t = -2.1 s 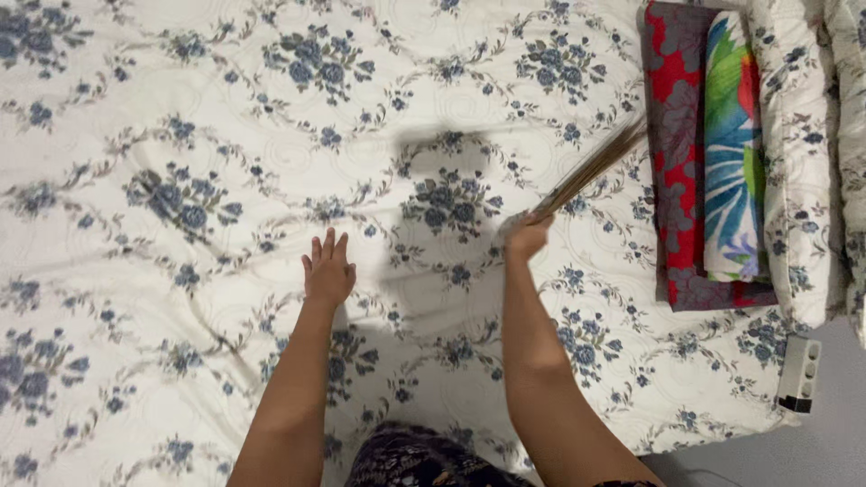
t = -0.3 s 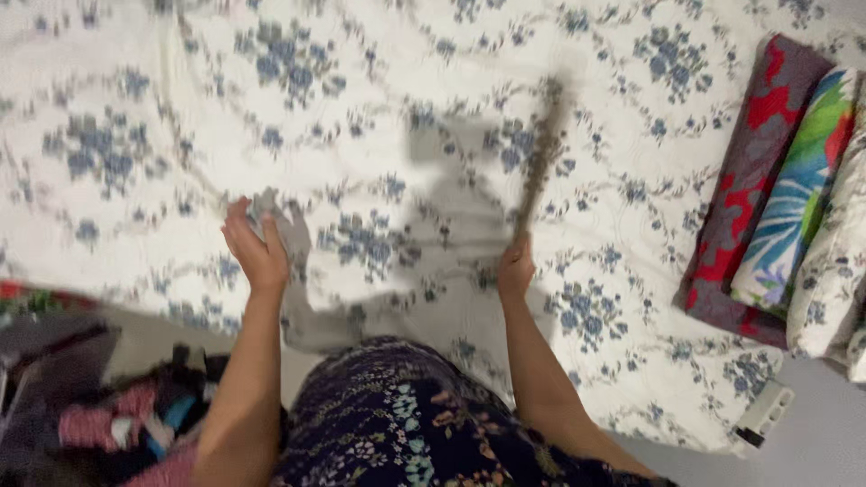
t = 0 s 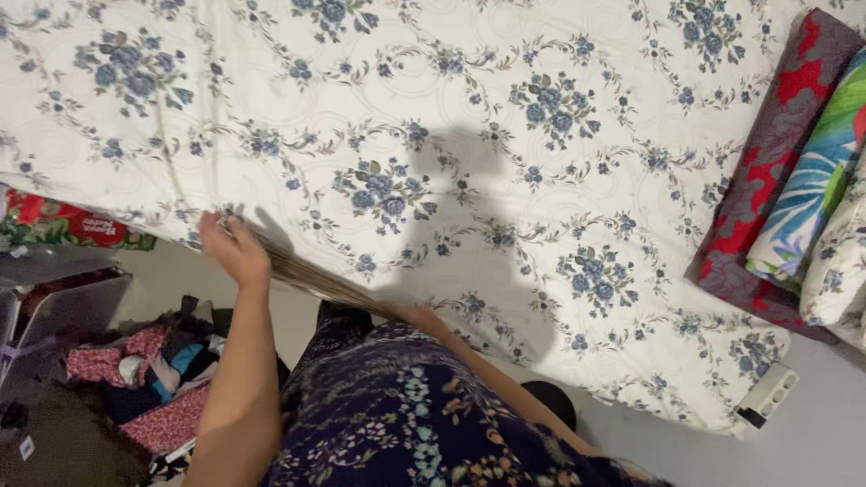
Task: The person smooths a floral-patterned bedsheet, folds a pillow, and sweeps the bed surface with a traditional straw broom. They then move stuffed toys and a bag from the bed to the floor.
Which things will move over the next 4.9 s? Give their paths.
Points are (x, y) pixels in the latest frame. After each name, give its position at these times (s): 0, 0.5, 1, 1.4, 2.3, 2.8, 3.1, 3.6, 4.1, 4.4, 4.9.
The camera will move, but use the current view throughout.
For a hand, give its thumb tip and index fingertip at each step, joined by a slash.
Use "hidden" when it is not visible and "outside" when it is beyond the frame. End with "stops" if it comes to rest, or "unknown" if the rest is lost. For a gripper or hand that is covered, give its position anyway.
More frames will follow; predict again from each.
straw hand broom: (322, 283) (281, 274) (253, 206) (405, 151) (152, 162) (227, 101) (497, 37) outside outside outside (154, 212)
left hand: (230, 215)/(213, 210) (173, 225)/(174, 238) (104, 234)/(135, 234) (90, 225)/(114, 226) (131, 174)/(135, 164) (169, 42)/(171, 27) outside outside (272, 24)/outside (250, 27)/outside (49, 195)/(17, 186)
right hand: (397, 313)/(387, 292) (356, 321)/(343, 298) (325, 278)/(327, 275) (364, 197)/(368, 202) (248, 228)/(252, 211) (273, 167)/(275, 146) (441, 107)/(461, 103) (411, 1)/outside outside outside (260, 240)/(257, 229)

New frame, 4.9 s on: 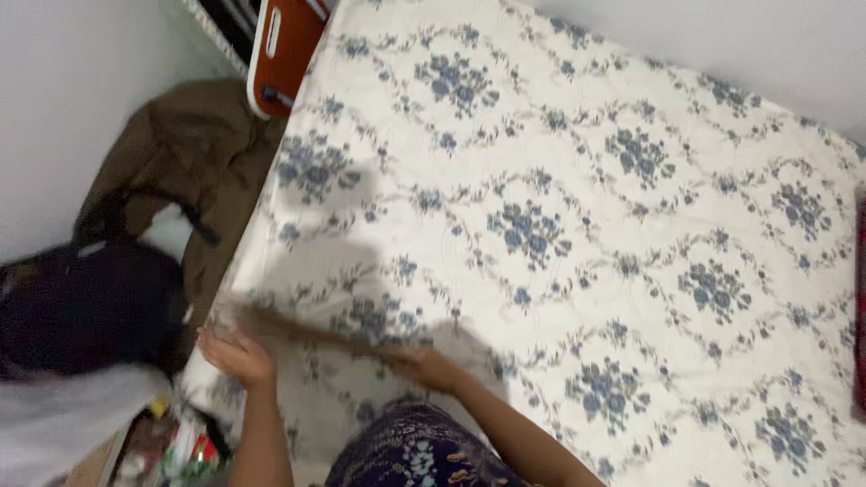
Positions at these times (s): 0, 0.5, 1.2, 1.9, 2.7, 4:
straw hand broom: (318, 337) (339, 396) (370, 299) (370, 299) (370, 299) (338, 218)
white bedsheet with blue flowers: (568, 257) (568, 257) (483, 262) (453, 268) (476, 267) (400, 296)
left hand: (243, 325)/(217, 318) (223, 459)/(217, 452) (161, 414)/(187, 395) (150, 366)/(154, 367) (214, 404)/(199, 391) (281, 285)/(255, 250)
right hand: (399, 360)/(390, 349) (422, 444)/(416, 425) (149, 368)/(137, 347) (133, 315)/(146, 309) (254, 459)/(248, 446) (362, 305)/(373, 281)

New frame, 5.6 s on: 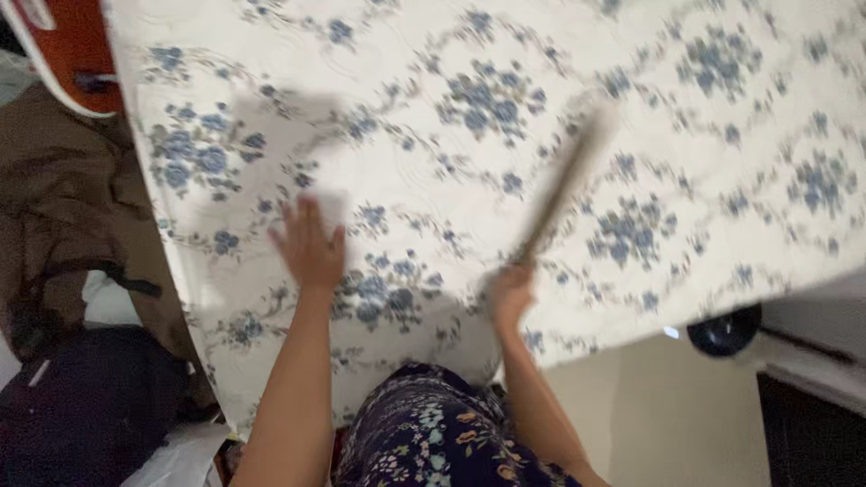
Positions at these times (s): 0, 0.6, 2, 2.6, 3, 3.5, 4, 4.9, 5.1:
straw hand broom: (560, 196) (722, 319) outside outside outside outside outside outside outside
white power strip with black plug: hidden hidden outside outside outside outside outside (861, 316) outside
left hand: (340, 227)/(308, 199) (553, 349)/(523, 299) (739, 189)/(744, 167) (789, 197)/(788, 178) (803, 236)/(795, 225) outside (863, 272)/outside (786, 312)/(800, 302) (791, 301)/(814, 293)
right hand: (515, 267)/(510, 268) (656, 364)/(660, 355) (779, 199)/(789, 191) (798, 293)/(799, 289) (852, 331)/(855, 332) outside outside/(863, 353) (842, 346)/(825, 350) (849, 377)/(827, 380)

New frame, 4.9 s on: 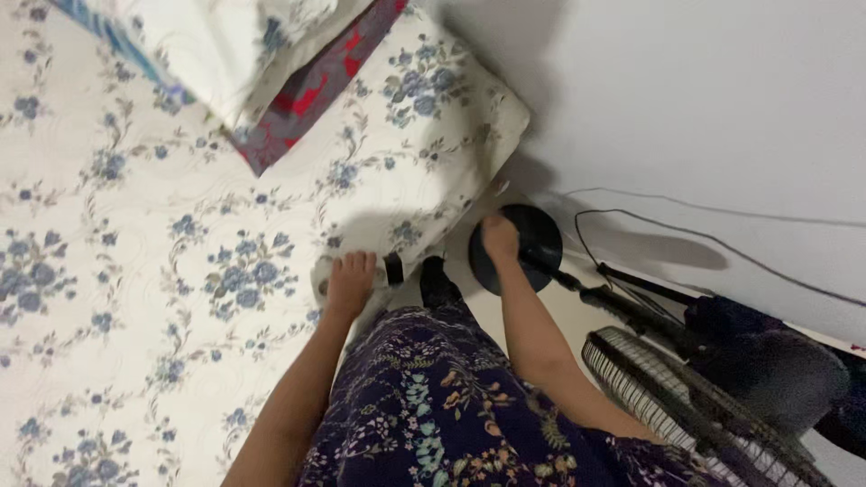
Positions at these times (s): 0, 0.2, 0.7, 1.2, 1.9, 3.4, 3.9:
straw hand broom: (498, 189) (520, 182) (323, 227) (330, 242) (156, 234) (99, 243) (99, 243)
white power strip with black plug: (355, 275) (345, 267) (252, 227) (196, 254) stops
white bedsheet with blue flowers: (176, 271) (176, 271) (176, 271) (176, 271) (176, 271) (252, 213) (240, 211)
left hand: (368, 276)/(370, 258) (351, 272)/(363, 246) (271, 236)/(276, 208) (287, 319)/(254, 293) (150, 314)/(129, 306) (413, 176)/(419, 148) (421, 169)/(427, 141)
right hand: (485, 224)/(489, 231) (482, 270)/(487, 275) (345, 273)/(346, 236) (355, 278)/(362, 253) (287, 242)/(302, 217) (432, 159)/(417, 165) (429, 158)/(430, 163)

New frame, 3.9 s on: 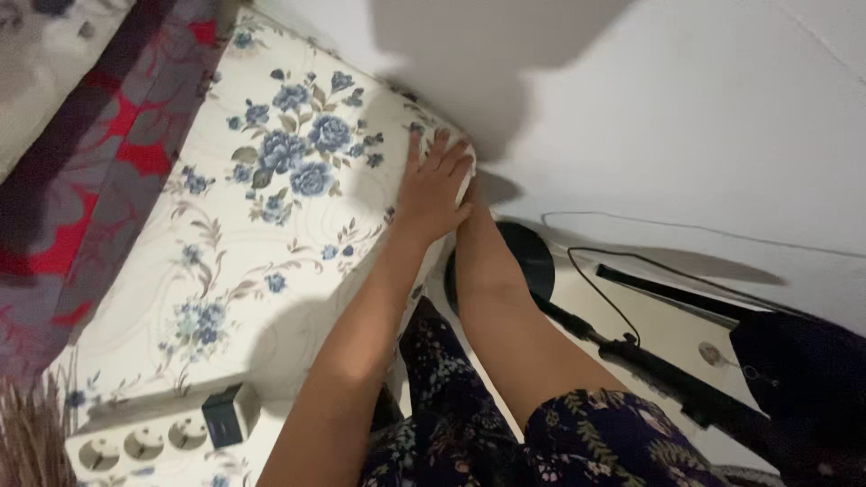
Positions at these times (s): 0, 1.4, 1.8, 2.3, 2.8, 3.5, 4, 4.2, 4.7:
white bedsheet with blue flowers: (230, 271) (248, 372) (183, 371) (170, 389) (226, 361) (167, 428) outside outside outside
left hand: (464, 198)/(465, 157) (393, 252)/(379, 201) (400, 269)/(397, 236) (361, 380)/(363, 371) (267, 430)/(264, 420) outside outside outside outside
right hand: (450, 154)/(448, 155) (436, 97)/(441, 103) (432, 214)/(444, 203) (353, 324)/(349, 327) (301, 359)/(298, 365) (262, 454)/(260, 448) outside outside outside

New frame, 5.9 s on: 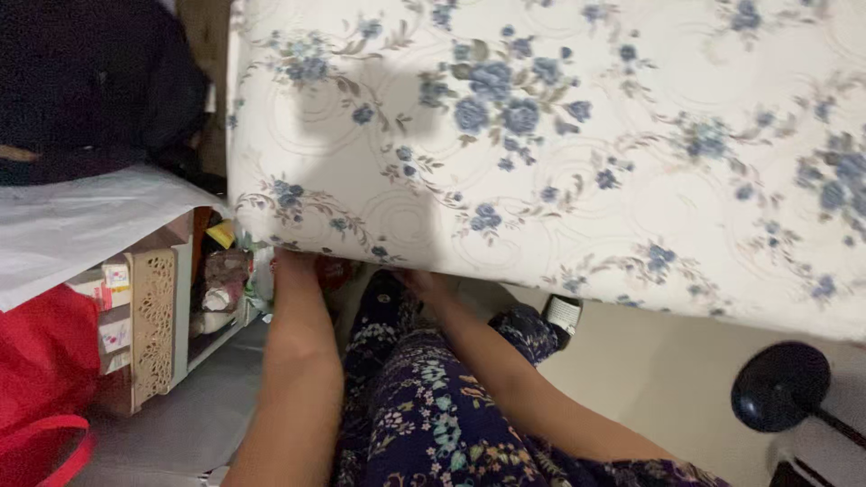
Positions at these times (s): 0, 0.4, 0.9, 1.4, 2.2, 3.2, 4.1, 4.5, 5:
white bedsheet with blue flowers: (555, 149) outside stops
left hand: (292, 208)/(303, 202) (452, 308)/(443, 297) (695, 245)/(702, 169) (763, 262)/(791, 165) (796, 171)/(771, 185) (808, 140)/(779, 136) (743, 156)/(717, 151) outside (791, 102)/(777, 55)
right hand: (412, 258)/(407, 256) (486, 266)/(480, 268) (746, 269)/(760, 280) outside outside/(857, 225) outside outside outside outside

